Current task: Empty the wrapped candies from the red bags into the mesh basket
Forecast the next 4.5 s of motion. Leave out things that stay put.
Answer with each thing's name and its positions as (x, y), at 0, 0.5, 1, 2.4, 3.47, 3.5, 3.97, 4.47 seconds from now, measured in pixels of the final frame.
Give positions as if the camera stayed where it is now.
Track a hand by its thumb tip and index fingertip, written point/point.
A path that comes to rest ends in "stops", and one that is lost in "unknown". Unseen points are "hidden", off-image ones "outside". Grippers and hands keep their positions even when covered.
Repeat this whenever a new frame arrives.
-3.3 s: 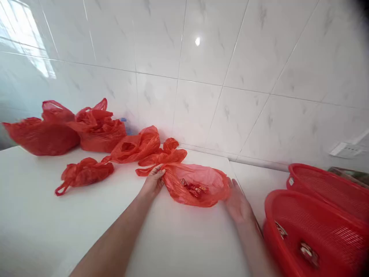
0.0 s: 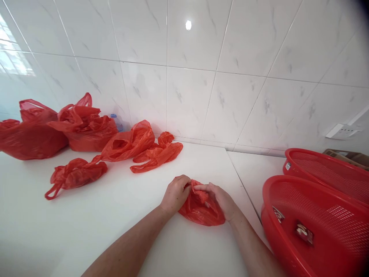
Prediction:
red plastic bag with small candies: (201, 207) (201, 203) (202, 202) (169, 184) (114, 178) stops
thin red plastic bag: (160, 155) (160, 155) (160, 155) (160, 155) (190, 172) (193, 173) (192, 173) (192, 176)
left hand: (187, 188)/(191, 191) (193, 191)/(196, 196) (192, 188)/(193, 192) (169, 186)/(173, 183) (182, 193)/(183, 179) (184, 195)/(187, 181) (181, 182)/(186, 175) (186, 188)/(185, 172)
right hand: (207, 185)/(199, 194) (207, 193)/(204, 192) (210, 182)/(209, 182) (203, 186)/(202, 184) (201, 186)/(199, 185) (201, 186)/(198, 183) (200, 185)/(202, 175) (195, 189)/(198, 178)

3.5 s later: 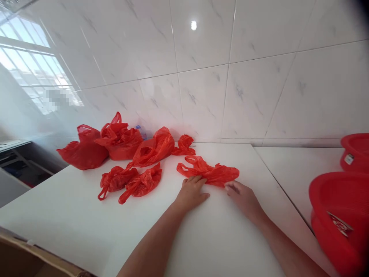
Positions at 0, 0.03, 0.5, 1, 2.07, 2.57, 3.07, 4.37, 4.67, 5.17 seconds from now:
thin red plastic bag: (213, 174) (217, 174) (216, 174) (217, 178) (213, 172) (228, 180) (212, 178) (220, 185) (218, 191) (217, 191)
left hand: (207, 195)/(207, 180) (211, 198)/(211, 183) (205, 184)/(209, 176) (211, 190)/(208, 174) (183, 169)/(183, 171) (202, 184)/(198, 169) (185, 170)/(180, 162) (210, 187)/(211, 187) (214, 196)/(216, 186) (216, 205)/(213, 181)
right hand: (227, 188)/(225, 186) (227, 188)/(224, 185) (226, 187)/(227, 177) (221, 192)/(223, 179) (248, 183)/(247, 182) unknown

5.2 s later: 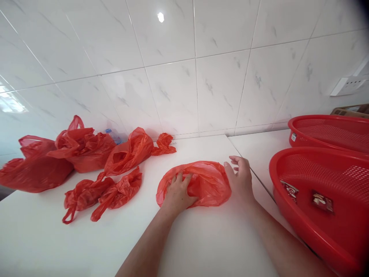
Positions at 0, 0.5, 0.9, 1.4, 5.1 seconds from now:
thin red plastic bag: (197, 184) (192, 191) (198, 190) (196, 186) (201, 193)
dark red packet with white label: (289, 191) (289, 191) (289, 191) (289, 191) (261, 167)
left hand: (198, 198)/(194, 175) (195, 202)/(196, 180) (193, 208)/(196, 180) (179, 174)/(180, 171) (176, 177)/(174, 182)
right hand: (226, 164)/(227, 160) (202, 191)/(197, 193) (208, 194)/(210, 173) (207, 184)/(209, 176) (261, 172)/(258, 166)

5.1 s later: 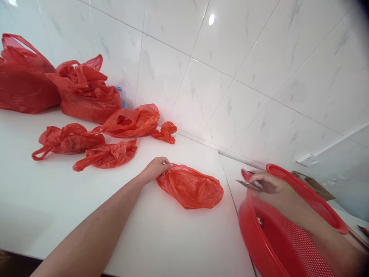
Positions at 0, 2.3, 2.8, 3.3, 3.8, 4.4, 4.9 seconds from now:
thin red plastic bag: (190, 187) (192, 187) (191, 187) (189, 182) (193, 184) (190, 178) (190, 178)
dark red packet with white label: (249, 185) (174, 207) (174, 207) (174, 207) (176, 200) (192, 177) (188, 179)
dark red snack packet: hidden hidden (236, 180) (190, 173) stops
red and white wrapped candy: (247, 175) (197, 185) (197, 185) (197, 185) (197, 185) hidden hidden
left hand: (174, 165)/(169, 168) (174, 167)/(170, 168) (174, 167)/(170, 169) (174, 167)/(170, 169) (173, 167)/(170, 169) (169, 156)/(168, 155) (186, 175)/(189, 178)

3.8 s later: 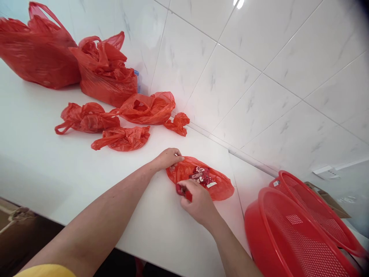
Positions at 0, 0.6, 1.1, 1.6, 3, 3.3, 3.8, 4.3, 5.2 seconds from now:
dark red packet with white label: (184, 191) (202, 171) (198, 172) (194, 168) hidden hidden hidden hidden hidden
red and white wrapped candy: (208, 181) hidden hidden (203, 172) (204, 171) (206, 172) (209, 174) stops
left hand: (185, 159)/(181, 160) (182, 147)/(181, 146) (197, 169)/(200, 172) (194, 166)/(194, 168) (199, 171)/(200, 168) (201, 173)/(202, 169) (204, 170)/(202, 172) (206, 173)/(202, 175) (204, 166)/(198, 173)
right hand: (186, 195)/(178, 187) (206, 174)/(204, 167) (209, 177)/(206, 170) (210, 180)/(211, 168) (207, 179)/(212, 167) (209, 178)/(208, 174) stops

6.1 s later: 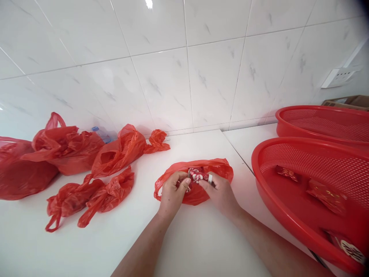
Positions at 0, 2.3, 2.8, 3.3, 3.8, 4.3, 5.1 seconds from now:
thin red plastic bag: (194, 180) (191, 180) (189, 180) (188, 174) (189, 173) (181, 180) (198, 194)
dark red snack packet: (195, 170) (195, 170) (192, 187) hidden hidden hidden hidden
red and white wrapped candy: (199, 178) (194, 174) (189, 177) hidden hidden hidden hidden
left hand: (188, 179)/(188, 179) (159, 170)/(156, 162) (157, 170)/(157, 164) (149, 170)/(148, 170) (162, 177)/(160, 164) (157, 172)/(156, 174) (172, 175)/(179, 174)
right hand: (202, 180)/(203, 184) (219, 163)/(209, 162) (221, 167)/(208, 160) (220, 168)/(226, 170) (227, 162)/(225, 154) (232, 159)/(230, 152) (230, 162)/(226, 162)

